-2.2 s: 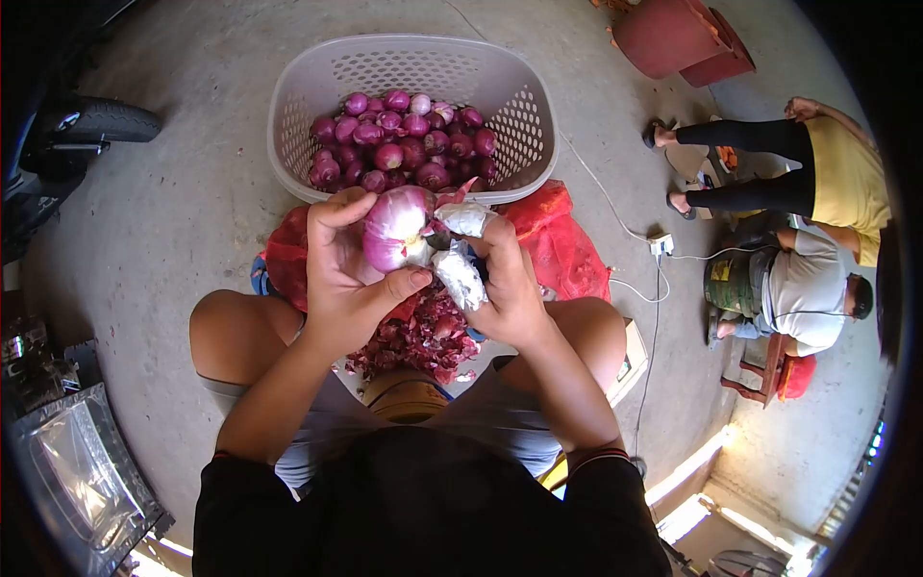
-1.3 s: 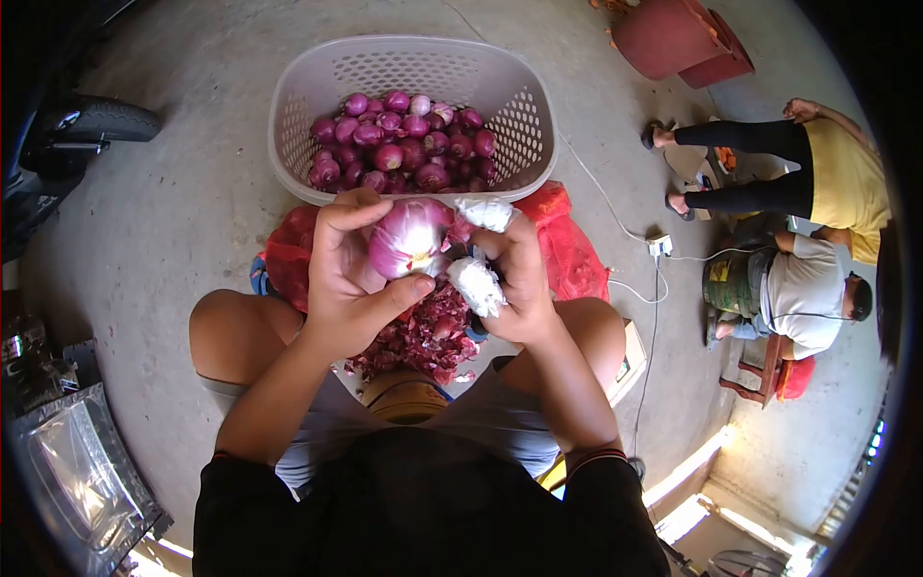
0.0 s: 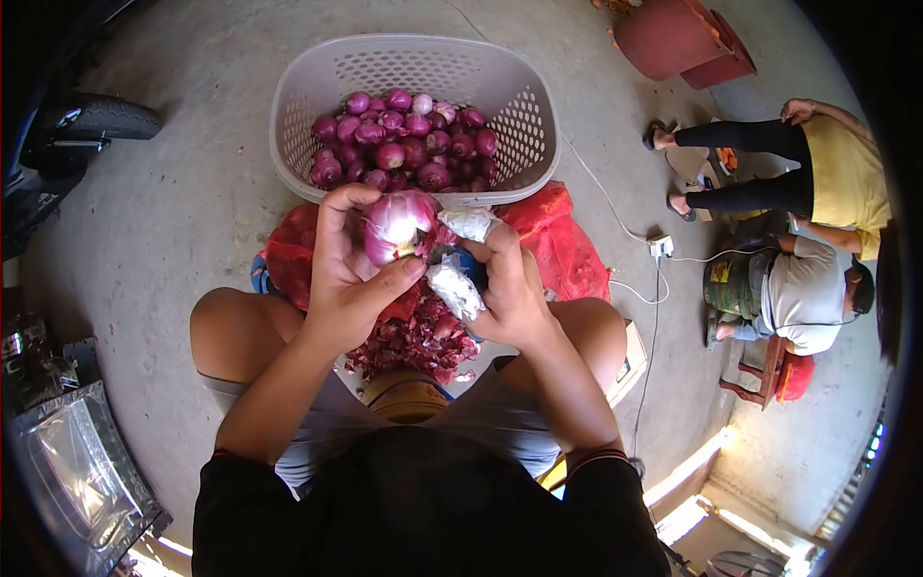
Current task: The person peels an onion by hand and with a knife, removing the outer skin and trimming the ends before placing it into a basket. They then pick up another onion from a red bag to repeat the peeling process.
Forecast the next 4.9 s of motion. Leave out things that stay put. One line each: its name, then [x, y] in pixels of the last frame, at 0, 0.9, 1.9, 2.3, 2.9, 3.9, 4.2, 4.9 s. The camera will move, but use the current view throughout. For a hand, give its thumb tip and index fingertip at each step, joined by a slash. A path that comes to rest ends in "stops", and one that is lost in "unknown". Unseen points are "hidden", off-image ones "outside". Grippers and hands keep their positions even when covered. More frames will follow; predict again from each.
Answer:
small knife with blue handle: [459, 258] [484, 229] [467, 244] [486, 213] [463, 260] hidden hidden [457, 254]
left hand: [419, 267]/[374, 189] [419, 267]/[376, 193] [407, 268]/[377, 197] [397, 255]/[376, 179] [387, 247]/[370, 182] [378, 245]/[375, 168] [392, 251]/[372, 173] [401, 254]/[372, 180]
right hand: [436, 282]/[463, 219] [458, 257]/[489, 199] [445, 262]/[459, 210] [470, 255]/[489, 190] [442, 282]/[460, 217] [453, 259]/[456, 205] [437, 274]/[452, 207] [435, 279]/[456, 219]

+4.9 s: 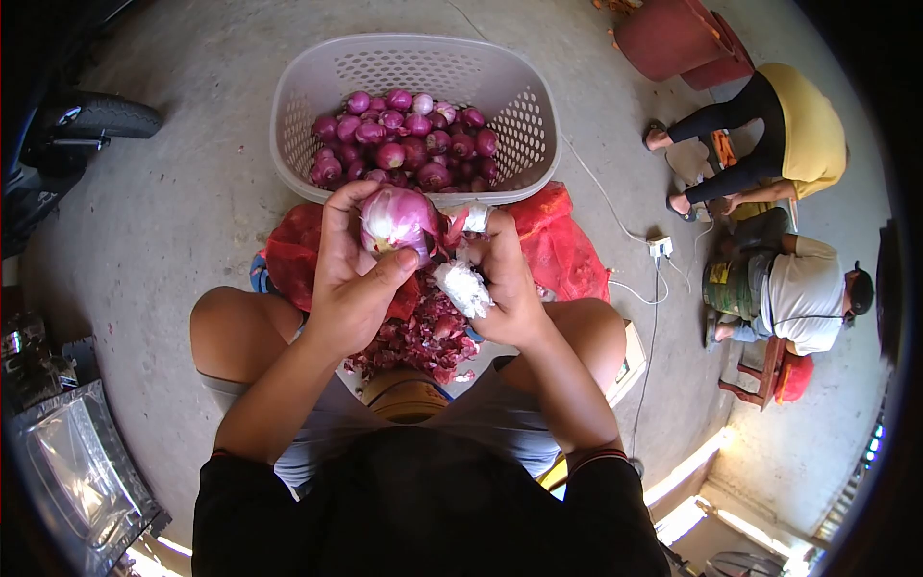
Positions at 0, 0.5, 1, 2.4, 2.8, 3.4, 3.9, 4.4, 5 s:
large purple and white onion: [399, 226] [400, 231] [400, 235] [371, 232] [424, 257] [392, 229] [366, 222] [375, 182] [461, 129]
small knife with blue handle: [459, 254] [463, 256] hidden [488, 245] [470, 262] [472, 253] [475, 246] [472, 251] [473, 216]
right hand: [436, 279]/[458, 219] [438, 280]/[460, 224] [439, 269]/[453, 224] [472, 258]/[496, 189] [475, 289]/[483, 217] [470, 282]/[489, 221] [469, 272]/[486, 218] [462, 276]/[478, 229] [488, 251]/[486, 211]

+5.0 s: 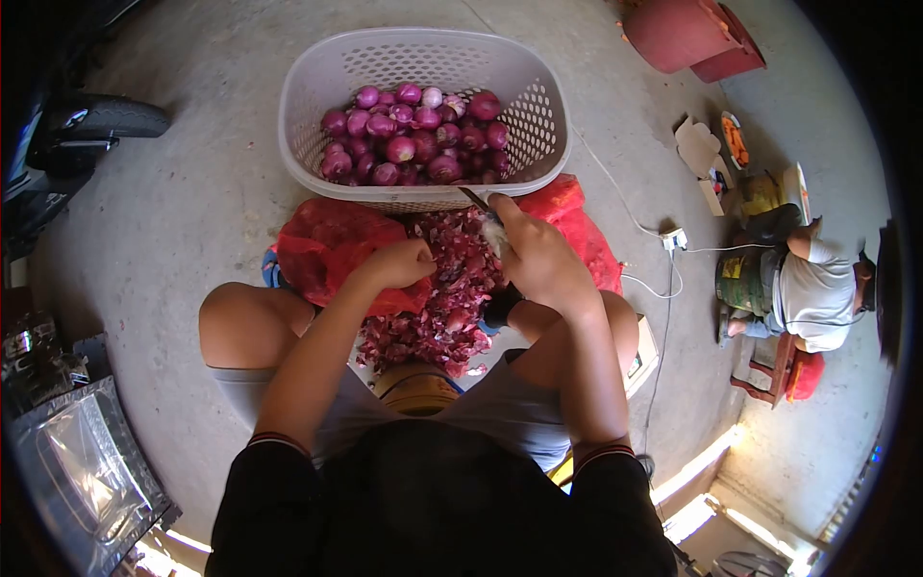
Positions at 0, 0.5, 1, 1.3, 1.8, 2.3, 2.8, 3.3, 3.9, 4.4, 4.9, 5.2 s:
dark red onion: hidden hidden hidden hidden [397, 247] [443, 223] [441, 239] [444, 255] [444, 258] [449, 251] [427, 224] [427, 219]
small knife with blue handle: [483, 206] [461, 215] [460, 220] [461, 221] [465, 222] [480, 228] [480, 246] [479, 259] [469, 250] [485, 238] [487, 252] [481, 264]
left hand: [428, 262]/[423, 260] [374, 268]/[366, 259] [379, 280]/[371, 254] [373, 276]/[370, 250] [405, 258]/[399, 237] [447, 250]/[449, 193] [442, 276]/[444, 190] [432, 284]/[452, 206] [425, 289]/[451, 214] [447, 291]/[442, 191] [392, 207]/[431, 189] [395, 210]/[433, 169]
right hand: [498, 242]/[496, 202] [492, 242]/[486, 204] [493, 245]/[488, 207] [493, 248]/[485, 210] [499, 248]/[491, 213] [498, 256]/[498, 211] [482, 271]/[475, 210] [479, 300]/[471, 238] [480, 271]/[473, 242] [485, 262]/[485, 223] [495, 280]/[481, 237] [499, 290]/[492, 223]

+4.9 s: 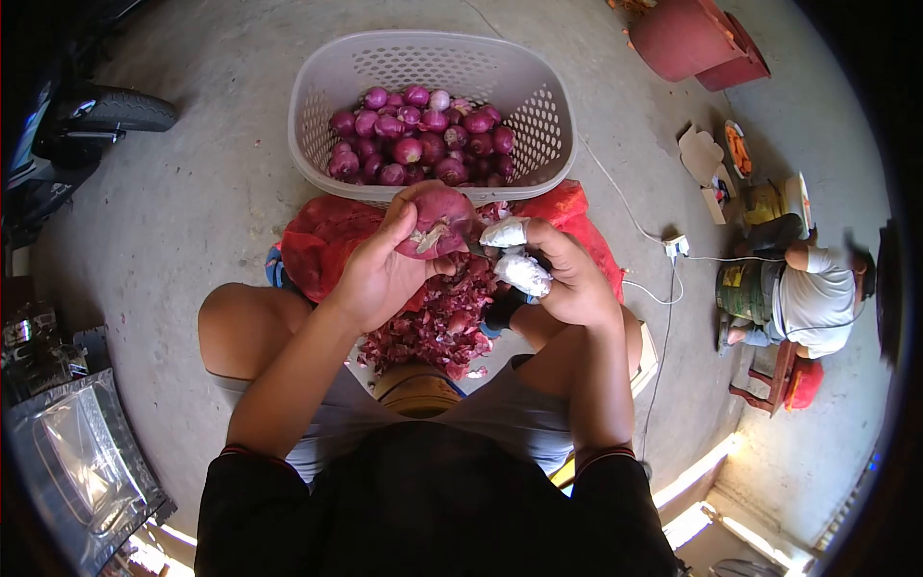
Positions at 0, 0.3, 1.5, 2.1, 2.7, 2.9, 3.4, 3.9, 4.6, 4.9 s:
dark red onion: [436, 222] [436, 217] [442, 258] [438, 258] [439, 258] [436, 253] [444, 258] [459, 249] [440, 226] [440, 230]
small knife with blue handle: [493, 251] [487, 263] [493, 258] [481, 253] [506, 222] [515, 239] [536, 252] [530, 215] [531, 238] [523, 233]
left hand: [403, 205]/[441, 188] [406, 206]/[443, 169] [416, 215]/[476, 236] [408, 209]/[463, 215] [412, 222]/[467, 220] [417, 212]/[462, 208] [427, 251]/[464, 210] [477, 282]/[469, 206] [455, 257]/[450, 196] [449, 248]/[453, 196]
right hand: [501, 279]/[489, 237] [504, 289]/[499, 223] [499, 284]/[478, 237] [487, 276]/[471, 232] [508, 252]/[504, 205] [520, 261]/[508, 225] [533, 272]/[523, 231] [514, 242]/[522, 184] [526, 259]/[528, 221] [524, 261]/[517, 218]

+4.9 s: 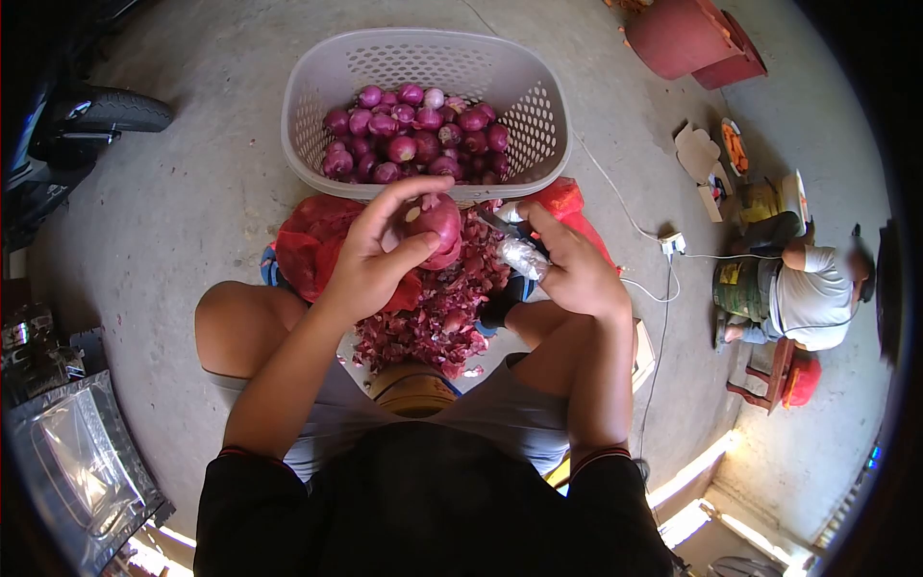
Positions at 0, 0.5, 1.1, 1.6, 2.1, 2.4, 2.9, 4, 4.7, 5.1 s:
dark red onion: [431, 228] [432, 220] [427, 207] [415, 199] [424, 228] [432, 241] [440, 244] [426, 207] [425, 206] [420, 197]
small knife with blue handle: [516, 231] [480, 239] [474, 229] [493, 229] [484, 240] [495, 234] [506, 215] [467, 240] [462, 239] [454, 238]
left hand: [441, 246]/[445, 193] [445, 252]/[448, 200] [405, 199]/[426, 174] [370, 173]/[421, 163] [387, 190]/[444, 225] [401, 195]/[454, 226] [424, 252]/[451, 208] [443, 246]/[444, 174] [446, 248]/[432, 171] [427, 213]/[417, 166]
right hand: [517, 259]/[511, 216] [503, 271]/[482, 226] [493, 271]/[481, 227] [508, 265]/[499, 214] [504, 271]/[491, 203] [509, 269]/[497, 202] [518, 246]/[501, 199] [499, 277]/[476, 230] [494, 276]/[468, 238] [476, 283]/[460, 235]

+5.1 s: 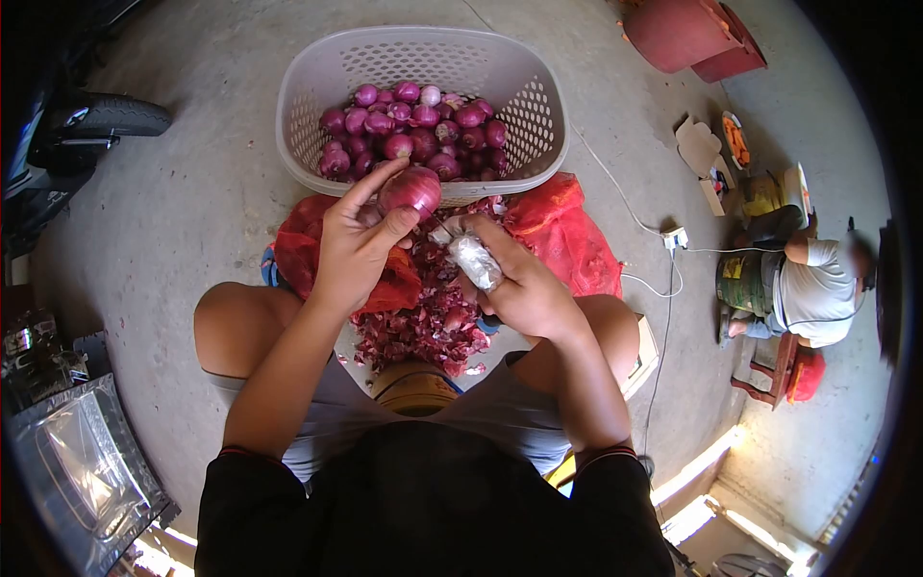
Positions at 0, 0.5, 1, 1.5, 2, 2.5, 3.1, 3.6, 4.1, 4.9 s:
dark red onion: [411, 195] [407, 198] [396, 191] [403, 210] [405, 206] [406, 208] [406, 214] [401, 209] [405, 224] [404, 220]
small knife with blue handle: [447, 235] [443, 237] [469, 239] [457, 247] [453, 245] [454, 241] [458, 239] [460, 242] [484, 217] [458, 249]
left hand: [418, 211]/[408, 164] [368, 178]/[412, 191] [356, 167]/[401, 181] [358, 167]/[418, 204] [351, 168]/[416, 200] [353, 171]/[422, 208] [357, 170]/[420, 208] [345, 168]/[417, 204] [362, 172]/[423, 226] [364, 173]/[414, 216]
right hand: [471, 280]/[454, 232] [471, 275]/[451, 229] [488, 273]/[479, 211] [483, 286]/[460, 220] [473, 280]/[466, 205] [473, 274]/[467, 201] [478, 276]/[463, 210] [477, 278]/[471, 208] [477, 248]/[489, 183] [481, 286]/[462, 219]

